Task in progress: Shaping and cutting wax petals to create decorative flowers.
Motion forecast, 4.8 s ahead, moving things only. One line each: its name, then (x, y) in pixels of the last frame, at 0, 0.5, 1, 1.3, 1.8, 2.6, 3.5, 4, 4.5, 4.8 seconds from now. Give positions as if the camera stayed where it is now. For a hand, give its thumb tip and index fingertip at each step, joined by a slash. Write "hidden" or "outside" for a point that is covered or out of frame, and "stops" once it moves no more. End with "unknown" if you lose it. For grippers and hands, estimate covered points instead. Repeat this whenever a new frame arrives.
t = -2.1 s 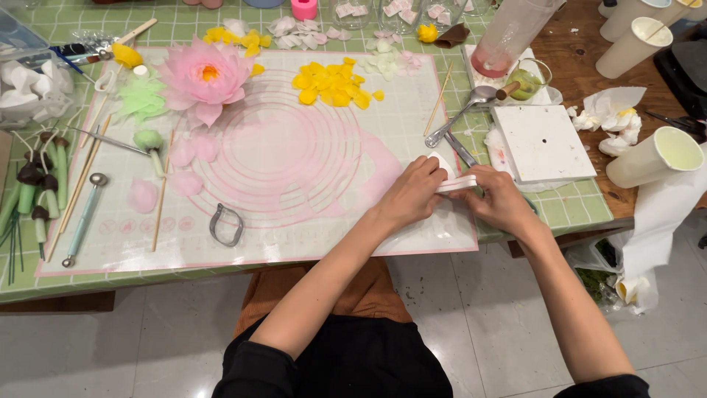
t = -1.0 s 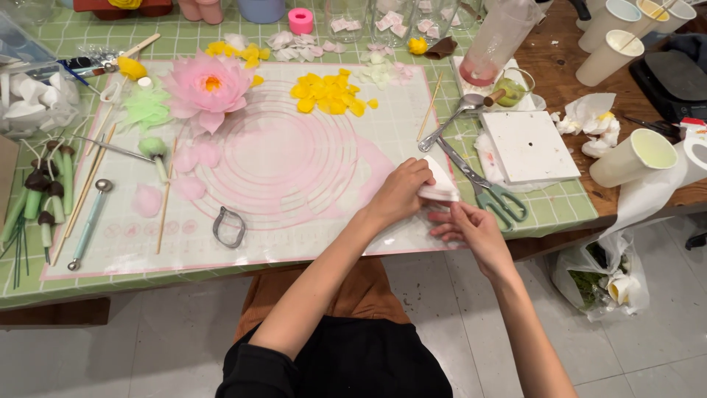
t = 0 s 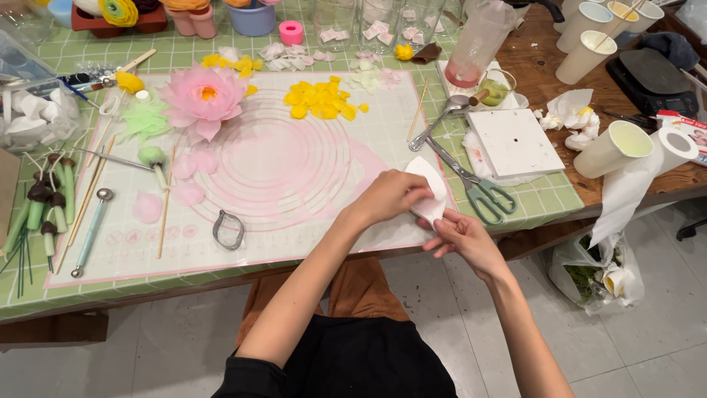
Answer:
pink wax petal: hidden (425, 199) (468, 198) (448, 205) (400, 224) (388, 226) (385, 230) (368, 231) (387, 234) (415, 235)
teal ball-tipped modeling tool: (92, 233) (92, 233) (92, 233) (92, 233) (92, 233) (92, 233) (102, 226) (100, 225) (355, 249) (378, 237)
left hand: (429, 201)/(428, 197) (416, 171)/(420, 180) (423, 173)/(420, 184) (433, 190)/(437, 198) (397, 219)/(392, 218) (192, 216)/(189, 214) (103, 221)/(96, 214) (93, 227)/(78, 228) (359, 253)/(342, 249) (387, 241)/(367, 243)
right hand: (437, 222)/(423, 215) (443, 194)/(431, 199) (479, 212)/(472, 200) (458, 223)/(450, 209) (451, 201)/(412, 169) (415, 189)/(376, 176) (410, 189)/(369, 186) (391, 188)/(346, 190) (419, 186)/(359, 191) (452, 191)/(390, 197)

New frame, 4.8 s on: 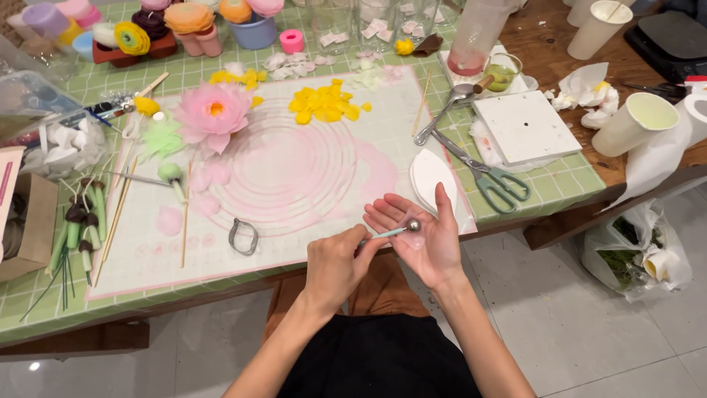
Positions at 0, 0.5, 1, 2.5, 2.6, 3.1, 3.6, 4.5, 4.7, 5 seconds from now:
pink wax petal: (413, 232) (428, 225) (433, 225) (434, 226) (436, 223) (434, 220) (437, 221) (425, 226) (427, 226) (419, 230)
teal ball-tipped modeling tool: (378, 238) (395, 225) (402, 224) (391, 225) (394, 232) (392, 237) (395, 238) (391, 239) (395, 247) (383, 232)
left hand: (384, 241)/(365, 245) (396, 229)/(387, 229) (407, 229)/(391, 237) (397, 231)/(385, 235) (394, 238)/(388, 240) (397, 244)/(393, 241) (399, 246)/(393, 244) (395, 244)/(388, 248) (401, 254)/(392, 255) (386, 234)/(381, 240)
right hand: (446, 185)/(385, 197) (471, 182)/(407, 192) (475, 183)/(412, 193) (468, 178)/(409, 194) (472, 176)/(413, 190) (469, 176)/(420, 180) (473, 178)/(423, 179) (460, 178)/(401, 189) (461, 178)/(402, 188) (453, 183)/(392, 195)

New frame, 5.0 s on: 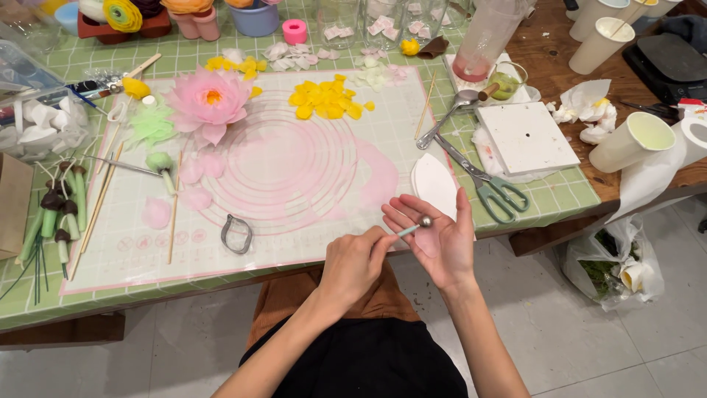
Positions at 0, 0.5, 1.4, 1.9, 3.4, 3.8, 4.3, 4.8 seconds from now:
pink wax petal: (428, 235) (421, 228) (383, 213) (385, 227) (380, 209) (218, 189) (153, 184) (148, 189)
teal ball-tipped modeling tool: (393, 237) (169, 211) (112, 241) stops
left hand: (394, 238)/(387, 243) (171, 211)/(161, 217) (379, 204)/(372, 205) (374, 211)/(378, 207) (370, 214)/(363, 211) (231, 186)/(230, 183) (165, 186)/(158, 182) (126, 188)/(116, 186)
right hand: (466, 190)/(401, 197) (439, 185)/(406, 176) (381, 216)/(375, 185) (393, 220)/(370, 222) (391, 209)/(389, 202) (401, 213)/(394, 199) stops

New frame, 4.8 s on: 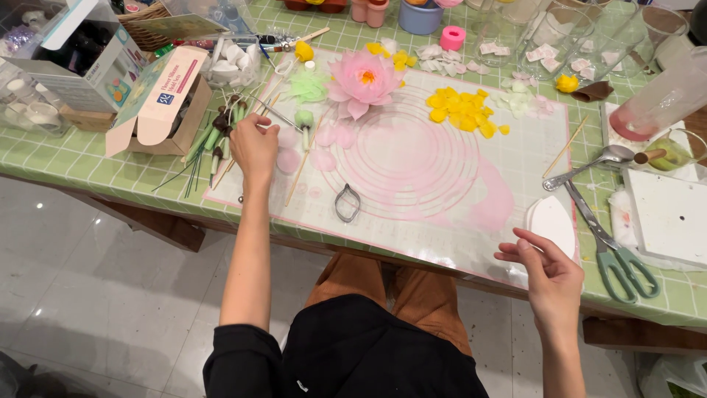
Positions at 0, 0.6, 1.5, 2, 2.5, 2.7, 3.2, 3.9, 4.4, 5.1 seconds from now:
metal petal cutter: (347, 203) (342, 203) (387, 182) (390, 185) (393, 188) (393, 188) (394, 188) (390, 188) (387, 186) (388, 182)
left hand: (276, 130)/(269, 125) (345, 223)/(354, 179) (387, 199)/(401, 162) (387, 206)/(399, 169) (389, 205)/(399, 170) (390, 205)/(398, 173) (387, 203)/(399, 167) (386, 205)/(394, 172) (385, 201)/(393, 165) (384, 207)/(394, 168)
right hand: (521, 243)/(515, 231) (550, 248)/(543, 237) (455, 215)/(453, 203) (425, 205)/(407, 174) (430, 205)/(405, 180) (424, 201)/(405, 181) (422, 204)/(403, 184) (425, 199)/(403, 189) (408, 199)/(401, 180) (398, 212)/(405, 171)

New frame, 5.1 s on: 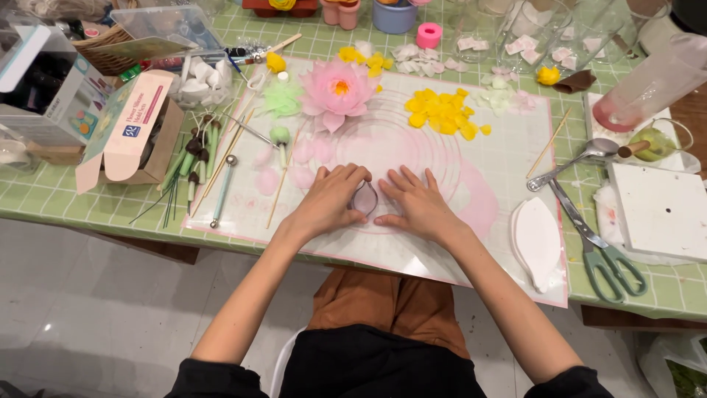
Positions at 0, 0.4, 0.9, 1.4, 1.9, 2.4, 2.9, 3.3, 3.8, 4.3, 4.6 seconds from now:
metal petal cutter: (363, 198) (357, 200) (358, 205) (358, 204) (358, 205) (353, 203) (353, 202) (336, 171) (374, 186) (381, 189) (385, 184)
pink wax petal: (363, 199) (355, 203) (356, 207) (356, 206) (356, 207) (352, 206) (352, 204) (335, 175) (376, 189) (382, 191) (386, 186)
left hand: (362, 224)/(368, 184) (361, 224)/(364, 173) (351, 230)/(375, 181) (351, 226)/(376, 184) (347, 221)/(374, 184) (353, 212)/(362, 204) (347, 202)/(361, 201) (338, 169)/(345, 167) (371, 185)/(370, 173) (381, 187)/(379, 178) (383, 181)/(377, 174)
right hand: (377, 226)/(382, 182) (374, 228)/(374, 208) (363, 230)/(371, 220) (362, 230)/(370, 221) (359, 229)/(370, 220) (364, 230)/(365, 216) (365, 226)/(363, 218) (366, 228)/(366, 221) (383, 211)/(385, 196) (399, 202)/(387, 201) (406, 193)/(399, 191)

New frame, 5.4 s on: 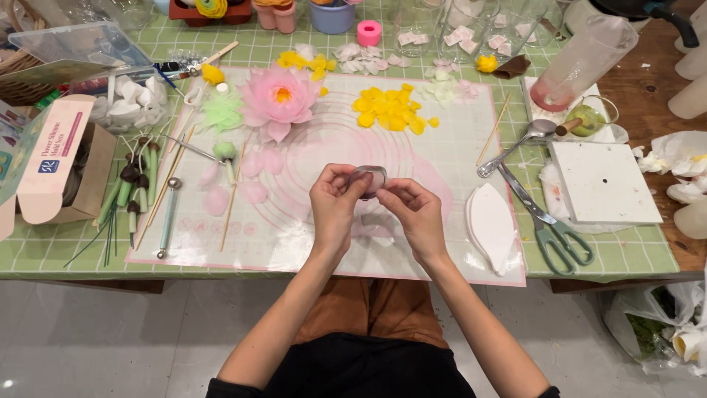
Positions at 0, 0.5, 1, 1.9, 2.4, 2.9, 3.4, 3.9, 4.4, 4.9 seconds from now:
metal petal cutter: (368, 181) (370, 181) (368, 180) (376, 166) (390, 174) (392, 169) (421, 209) (446, 240) (452, 156) (460, 150)
pink wax petal: (369, 184) (373, 182) (371, 182) (376, 168) (387, 179) (390, 174) (421, 213) (453, 234) (525, 242) (534, 243)
thin pink wax scrap: hidden (390, 193) (377, 192) (444, 166) (630, 30) hidden hidden hidden hidden hidden
left hand: (364, 176)/(355, 170) (365, 175)/(357, 169) (365, 174)/(356, 172) (370, 163)/(365, 157) (381, 172)/(377, 166) (384, 169)/(380, 161) (432, 209)/(427, 197) (441, 229)/(450, 216) (442, 148)/(448, 143) (491, 265)/(502, 242)
right hand: (383, 195)/(381, 186) (398, 185)/(384, 185) (387, 189)/(385, 181) (448, 157)/(444, 154) (634, 25)/(636, 17) (608, 33)/(604, 26) (436, 227)/(434, 192) (470, 242)/(464, 222) (542, 261)/(537, 246) (551, 264)/(546, 251)

